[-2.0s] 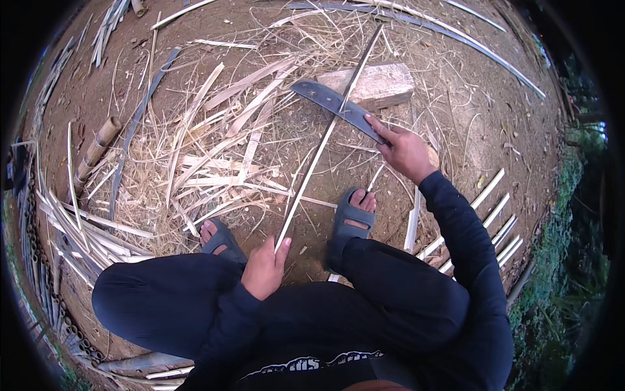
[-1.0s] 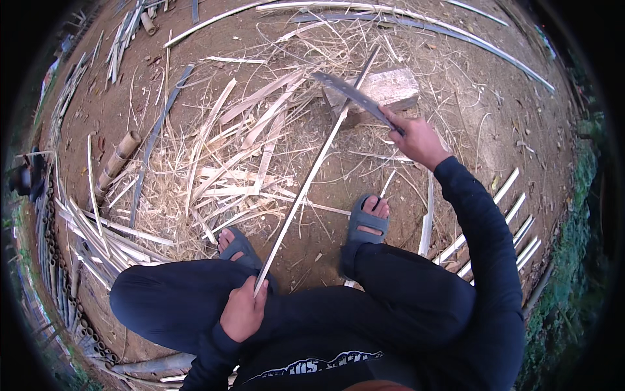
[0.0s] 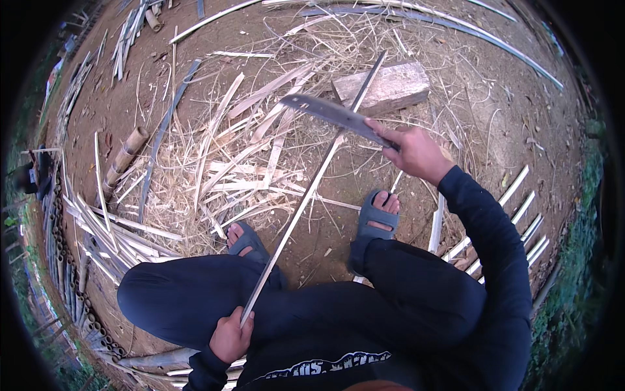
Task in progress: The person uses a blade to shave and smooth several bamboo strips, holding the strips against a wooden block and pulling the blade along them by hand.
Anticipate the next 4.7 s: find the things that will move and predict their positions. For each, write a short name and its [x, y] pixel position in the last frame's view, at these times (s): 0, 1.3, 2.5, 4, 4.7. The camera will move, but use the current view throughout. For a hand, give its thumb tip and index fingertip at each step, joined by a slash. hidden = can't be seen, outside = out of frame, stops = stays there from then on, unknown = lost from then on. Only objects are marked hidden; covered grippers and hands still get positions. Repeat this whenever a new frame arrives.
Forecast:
machete with holed blade: [353, 122] [385, 71] [336, 162] [377, 112] [367, 135]
left hand: [252, 314]/[246, 319] [251, 318]/[242, 320] [281, 282]/[255, 283] [276, 276]/[260, 281] [273, 277]/[259, 281]
right hand: [385, 149]/[367, 119] [400, 98]/[398, 80] [377, 174]/[356, 145] [398, 148]/[386, 117] [396, 164]/[386, 133]

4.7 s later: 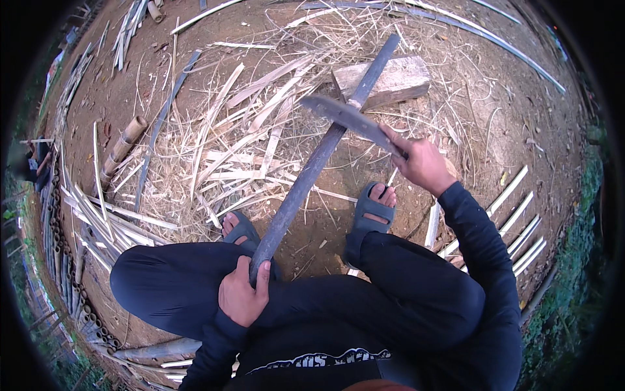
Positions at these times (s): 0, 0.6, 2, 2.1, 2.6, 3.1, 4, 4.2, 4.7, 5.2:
machete with holed blade: [365, 127] [372, 118] [355, 119] [330, 138] [338, 160] [361, 112] [323, 185] [323, 185] [324, 179] [319, 170]
flat bamboo strip: [311, 171] [314, 166] [308, 175] [304, 177] [306, 186] [307, 177] [300, 178] [299, 184] [300, 187] [315, 167]
left hand: [266, 266]/[253, 271] [265, 262]/[254, 269] [278, 268]/[277, 293] [275, 265]/[274, 290] [276, 279]/[270, 300] [278, 275]/[271, 296] [251, 313]/[250, 333] [257, 307]/[267, 314] [272, 217]/[260, 218] [288, 210]/[293, 230]
right hand: [394, 157]/[385, 125] [397, 151]/[390, 121] [378, 154]/[370, 121] [358, 174]/[344, 142] [373, 170]/[353, 143] [385, 136]/[377, 109] [361, 206]/[342, 169] [358, 208]/[339, 170] [354, 204]/[341, 167] [355, 198]/[337, 167]

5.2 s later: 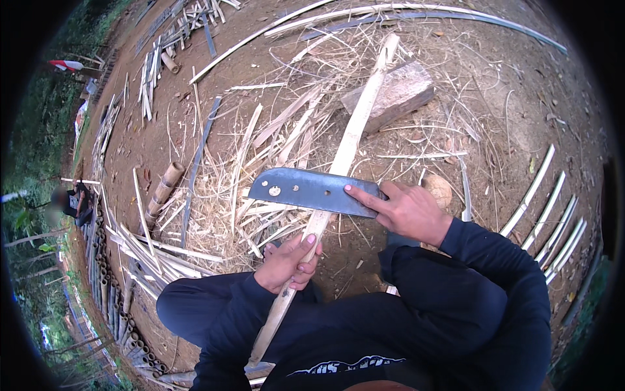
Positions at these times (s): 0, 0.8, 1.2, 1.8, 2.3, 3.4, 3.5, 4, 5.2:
machete with holed blade: [335, 194] [343, 207] [372, 133] [346, 193] [368, 129] [361, 146] [378, 120] [396, 101] [395, 114]
flat bamboo strip: [331, 192] [340, 203] [337, 206] [331, 215] [333, 211] [330, 220] [329, 220] [333, 216] [337, 220]
left hand: [311, 235]/[318, 252] [331, 236]/[333, 252] [326, 246]/[328, 262] [323, 253]/[324, 268] [325, 249]/[326, 265] [312, 275]/[312, 292] [311, 276]/[311, 292] [302, 288]/[304, 304] [315, 279]/[317, 296]
right hand: [374, 215]/[349, 188] [378, 211]/[350, 193] [404, 155]/[390, 128] [383, 195]/[353, 177] [396, 147]/[378, 122] [396, 144]/[382, 124] [408, 128]/[396, 108] [421, 114]/[411, 96] [416, 141]/[404, 116]

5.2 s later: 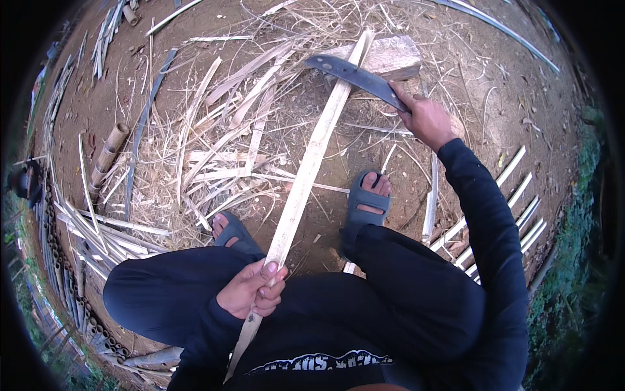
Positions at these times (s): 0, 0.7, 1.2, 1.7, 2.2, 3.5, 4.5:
machete with holed blade: [373, 84] [386, 62] [357, 94] [411, 56] [343, 150] [356, 79] [367, 91]
flat bamboo strip: [299, 195] [302, 189] [297, 192] [309, 189] [298, 183] stops
left hand: [275, 264]/[278, 282] [271, 272]/[273, 288] [270, 274]/[272, 289] [271, 276]/[272, 290] [279, 263]/[286, 274] stops
right hand: [392, 116]/[383, 88] [398, 89]/[392, 66] [392, 105]/[385, 82] [416, 81]/[415, 67] [369, 181]/[357, 142] [391, 85]/[383, 66] [386, 121]/[386, 95]

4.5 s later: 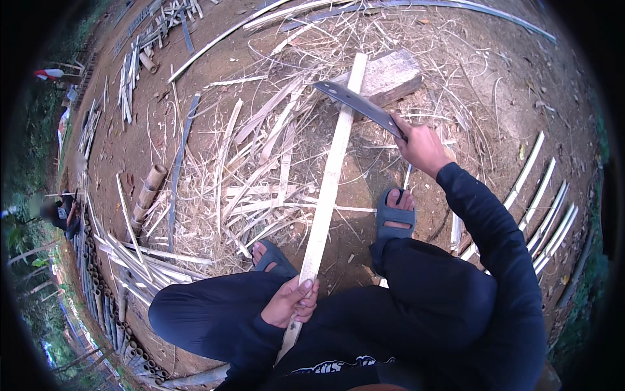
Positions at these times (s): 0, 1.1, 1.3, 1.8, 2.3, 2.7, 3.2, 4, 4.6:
machete with holed blade: [376, 113] [384, 178] [384, 178] [384, 178] [393, 160] [398, 162] [399, 159] [334, 228] [358, 139]
flat bamboo strip: [325, 203] [156, 106] [158, 141] [261, 194] [331, 153] [332, 178] [334, 180] [344, 161] [342, 168]
left hand: [309, 280]/[315, 289] [217, 122]/[240, 105] [188, 197]/[179, 182] [181, 310]/[176, 326] [321, 211]/[319, 237] [308, 223]/[323, 241] [329, 248]/[333, 265] [346, 232]/[350, 246] [344, 243]/[343, 257]
right hand: [400, 138]/[397, 113] [326, 166]/[340, 163] [340, 147]/[361, 147] [362, 94]/[369, 71] [421, 184]/[427, 160] [424, 190]/[425, 165] [417, 186]/[427, 176] [370, 227]/[371, 206] [393, 162]/[400, 149]

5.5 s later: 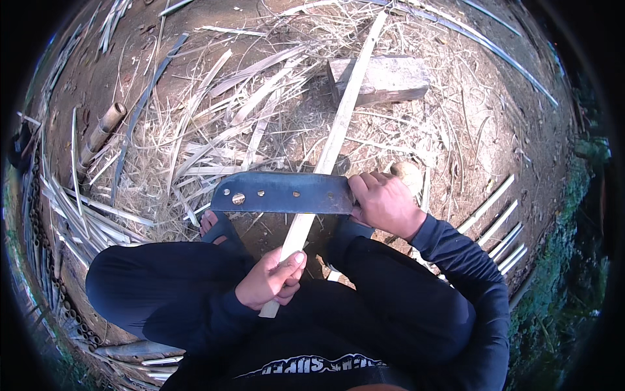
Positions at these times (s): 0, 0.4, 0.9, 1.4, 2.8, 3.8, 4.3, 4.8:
machete with holed blade: [311, 194] [319, 183] [371, 102] [380, 92] [358, 106] [385, 85] [285, 217] [327, 171]
flat bamboo strip: [331, 151] [332, 151] [317, 166] [295, 176] [300, 175] [276, 180] [322, 161] [331, 158]
left hand: [302, 256]/[298, 270] [300, 262]/[294, 276] [269, 292]/[267, 303] [239, 321]/[240, 331] [236, 324]/[235, 332] [207, 346]/[205, 355] [257, 259]/[270, 290] [281, 248]/[284, 276]
right hand: [357, 201]/[364, 183] [362, 173]/[374, 158] [384, 140]/[394, 130] [390, 120]/[399, 116] [391, 119]/[401, 114] [403, 107]/[412, 109] [333, 226]/[344, 207] [368, 175]/[380, 161]

